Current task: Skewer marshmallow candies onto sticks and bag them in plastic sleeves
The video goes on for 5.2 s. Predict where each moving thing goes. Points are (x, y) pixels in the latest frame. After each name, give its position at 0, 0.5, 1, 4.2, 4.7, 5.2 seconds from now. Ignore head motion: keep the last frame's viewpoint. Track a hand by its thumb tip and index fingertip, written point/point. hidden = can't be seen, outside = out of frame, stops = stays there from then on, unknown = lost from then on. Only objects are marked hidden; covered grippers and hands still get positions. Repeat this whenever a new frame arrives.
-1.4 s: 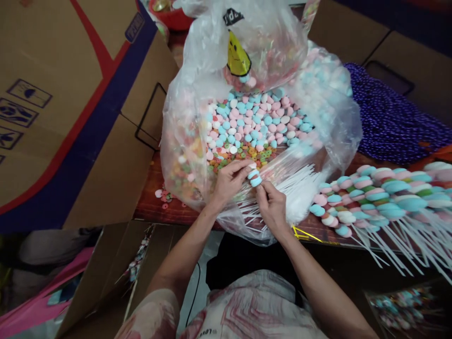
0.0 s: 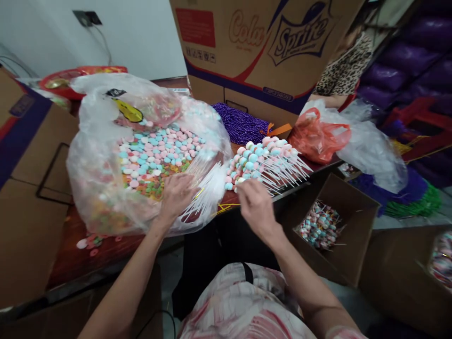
bunch of white sticks: (203, 191) (207, 181) (191, 171) (191, 180) stops
left hand: (199, 187)/(197, 179) (209, 189)/(212, 177) (195, 174)/(196, 162) unknown
right hand: (243, 187)/(236, 192) (224, 200)/(220, 195) (224, 196)/(220, 190) unknown

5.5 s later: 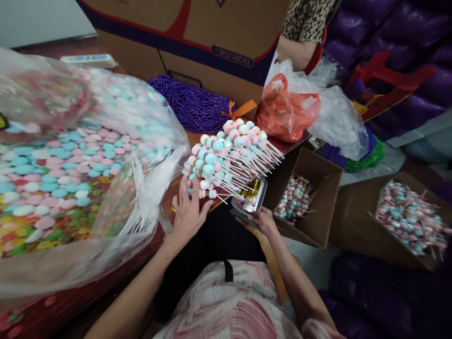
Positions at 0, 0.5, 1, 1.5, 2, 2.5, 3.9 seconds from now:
large clear plastic bag of candies: (71, 169) (71, 169) (66, 169) (77, 161) (59, 168) (61, 167) (59, 160)
bunch of white sticks: (138, 200) (138, 200) (138, 200) (123, 213) (38, 262) stops
clear tray of printed sleeves: (249, 196) (276, 223) (264, 251) (159, 213) (147, 193) (154, 192) (150, 189)
clear tray of gold twist ties: (251, 192) (272, 211) (252, 232) (152, 200) (141, 180) (149, 178) (108, 190)
left hand: (210, 199)/(196, 180) (208, 199)/(197, 178) (179, 193)/(182, 178) (130, 169)/(132, 155) (114, 171)/(126, 165) (125, 178)/(134, 176) (79, 196)/(80, 191)
right hand: (250, 211)/(256, 211) (285, 247)/(292, 248) (287, 272)/(281, 261) (175, 238)/(193, 229) (150, 217)/(165, 214) (157, 212)/(174, 212) (164, 212)/(177, 209)

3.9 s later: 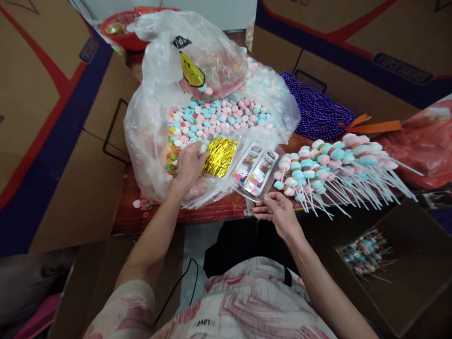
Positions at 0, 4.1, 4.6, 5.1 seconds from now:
left hand: (205, 152)/(204, 149) (290, 240)/(295, 238) (303, 232)/(307, 242) (256, 181)/(255, 176)

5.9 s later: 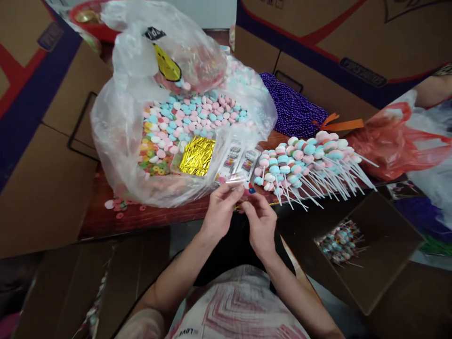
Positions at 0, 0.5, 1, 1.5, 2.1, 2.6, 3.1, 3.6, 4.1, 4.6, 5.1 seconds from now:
clear printed plastic sleeve: (237, 185) (244, 191) (243, 199) (231, 181) (230, 175) (236, 159) (242, 165) (244, 158) (244, 156) (242, 138) (249, 141)
marshmallow skewer: hidden hidden hidden (271, 169) (273, 170) (279, 168) (268, 181) (263, 177) (263, 174) (259, 165) (266, 165)
left hand: (246, 188)/(242, 184) (248, 184)/(245, 185) (239, 192)/(236, 195) (221, 169)/(219, 174) (227, 157)/(224, 163) (227, 152)/(228, 157) (242, 153)/(238, 159) (257, 156)/(254, 161) (255, 156)/(257, 164) (251, 136)/(258, 149) (266, 142)/(269, 152)
right hand: (242, 202)/(243, 196) (255, 199)/(250, 205) (257, 203)/(254, 207) (256, 176)/(261, 176) (279, 183)/(278, 185) (292, 195)/(289, 195) (292, 201)/(287, 200) (281, 197)/(273, 199) (276, 194)/(273, 199) (270, 185)/(260, 189) (276, 182)/(270, 188)

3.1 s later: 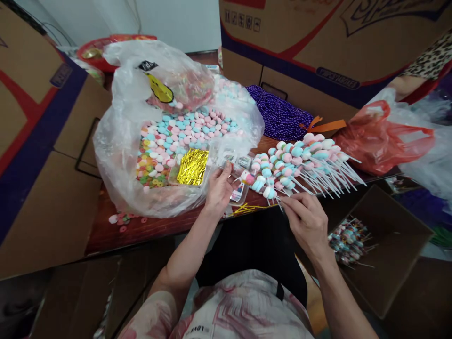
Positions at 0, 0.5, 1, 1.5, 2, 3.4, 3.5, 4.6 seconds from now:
clear printed plastic sleeve: (234, 171) (234, 164) (234, 163) (228, 147) (235, 149) (235, 148) (233, 147) (230, 160)
marshmallow skewer: (258, 184) (254, 180) (253, 178) (247, 169) (253, 169) (247, 171) stops
left hand: (232, 160)/(230, 166) (245, 162)/(244, 167) (243, 162)/(247, 169) (236, 144)/(244, 155) (250, 148)/(255, 157) (248, 151)/(252, 159) (249, 153)/(254, 160) (238, 150)/(247, 161)
right hand: (283, 201)/(278, 200) (272, 198)/(265, 201) (266, 196)/(265, 201) (259, 188)/(251, 192) (263, 184)/(259, 190) (256, 189)/(246, 169) (257, 186)/(249, 167) (263, 185)/(262, 192)

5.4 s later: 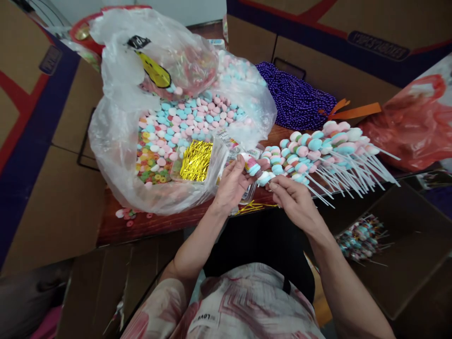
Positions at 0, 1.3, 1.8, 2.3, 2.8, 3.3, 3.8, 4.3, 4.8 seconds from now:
clear printed plastic sleeve: (237, 154) (229, 153) (229, 151) (230, 151) (228, 153) (216, 151) (209, 149) (213, 152) (214, 150)
marshmallow skewer: (256, 169) (245, 168) (242, 166) (242, 163) (237, 163) (227, 160) (219, 159) (222, 162) (223, 160)
left hand: (245, 153)/(253, 161) (231, 150)/(235, 153) (247, 159)/(248, 162) (235, 156)/(238, 158) (239, 157)/(242, 161) (218, 146)/(222, 148) (221, 154)/(223, 154) (222, 155)/(224, 157) (218, 154)/(223, 155)
right hand: (270, 184)/(272, 197) (258, 187)/(257, 197) (255, 183)/(259, 196) (255, 182)/(259, 196) (249, 179)/(253, 193) (244, 181)/(240, 168) (236, 178)/(229, 182) (237, 180)/(231, 175) (238, 175)/(233, 176)

